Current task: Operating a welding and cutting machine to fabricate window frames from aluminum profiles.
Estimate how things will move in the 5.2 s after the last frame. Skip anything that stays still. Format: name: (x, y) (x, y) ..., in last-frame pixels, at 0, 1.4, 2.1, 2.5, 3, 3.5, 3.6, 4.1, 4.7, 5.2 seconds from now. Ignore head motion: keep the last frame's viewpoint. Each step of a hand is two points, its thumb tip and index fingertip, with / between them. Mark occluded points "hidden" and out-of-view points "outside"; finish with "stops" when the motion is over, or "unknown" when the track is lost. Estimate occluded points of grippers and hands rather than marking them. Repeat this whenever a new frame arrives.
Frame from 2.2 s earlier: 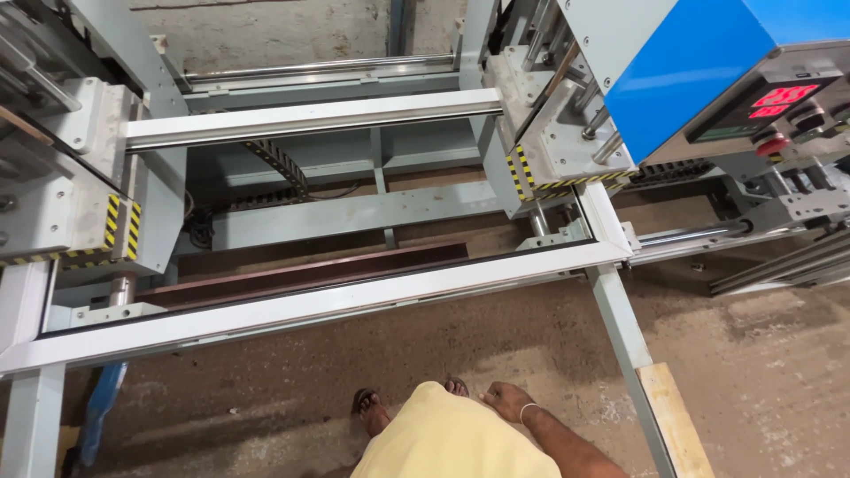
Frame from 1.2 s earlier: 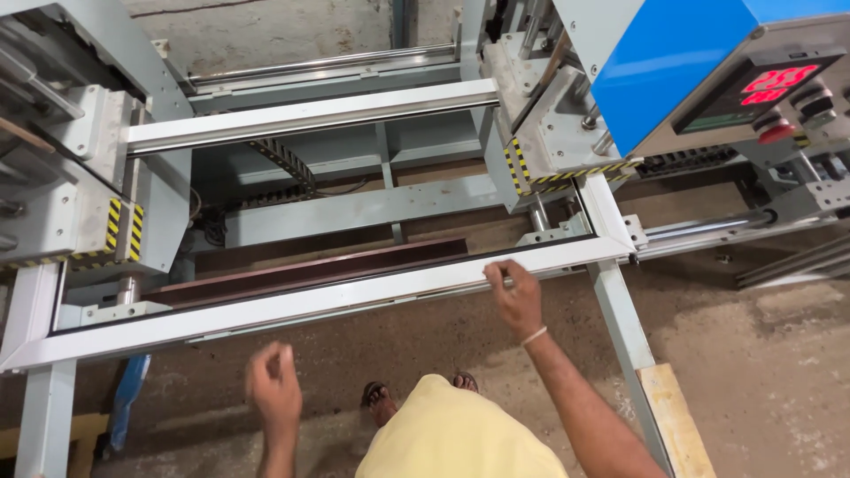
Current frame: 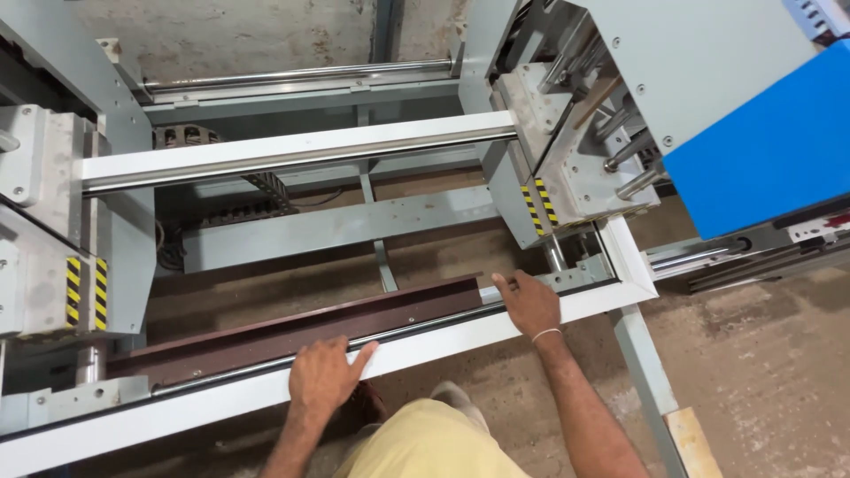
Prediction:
left hand: (373, 348)/(339, 351) (368, 354)/(345, 350) (362, 352)/(340, 351) stops

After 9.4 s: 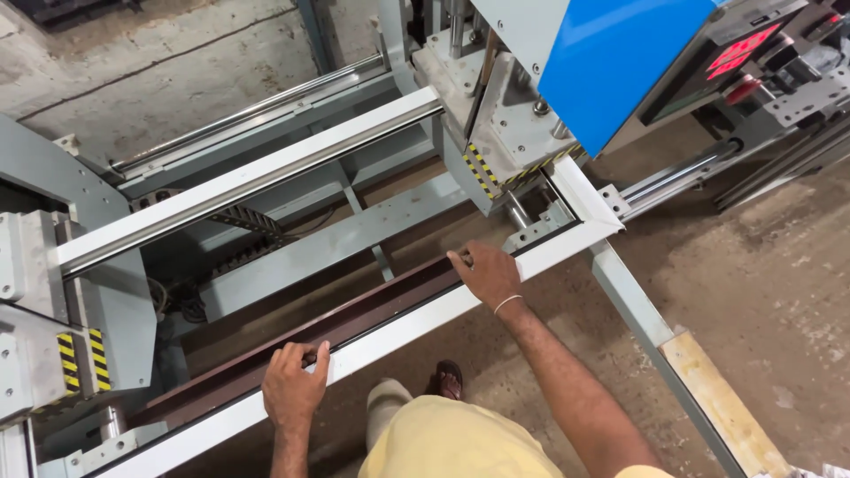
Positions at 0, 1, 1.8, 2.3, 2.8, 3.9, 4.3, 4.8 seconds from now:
right hand: (450, 256)/(468, 261) (442, 262)/(458, 261) (363, 335)/(380, 322) (365, 335)/(383, 323) (366, 337)/(384, 325) stops

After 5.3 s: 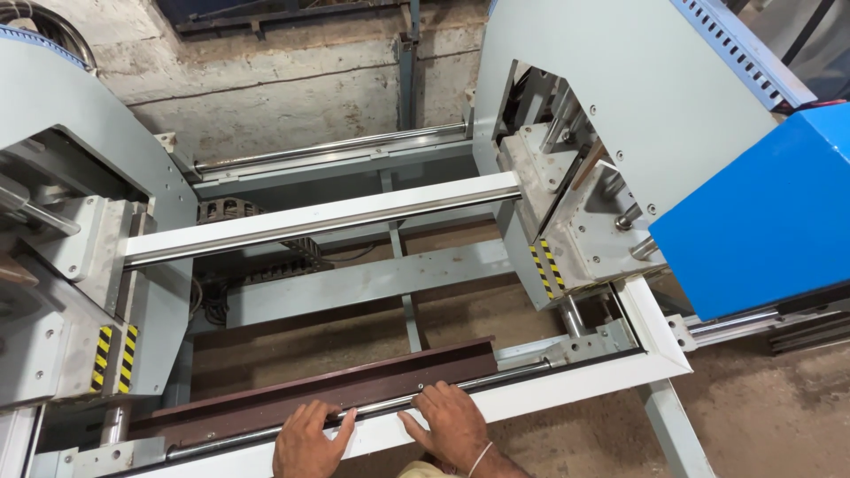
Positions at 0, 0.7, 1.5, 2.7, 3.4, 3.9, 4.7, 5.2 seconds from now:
left hand: (351, 414)/(334, 412) (350, 411)/(336, 409) (354, 404)/(340, 404) (351, 421)/(332, 422) (352, 433)/(328, 414) (356, 433)/(336, 416) (347, 429)/(333, 419) (346, 428)/(333, 419)
right hand: (404, 418)/(419, 406) (407, 414)/(422, 404) (408, 410)/(423, 399) (406, 408)/(420, 399) (385, 392)/(408, 390) stops

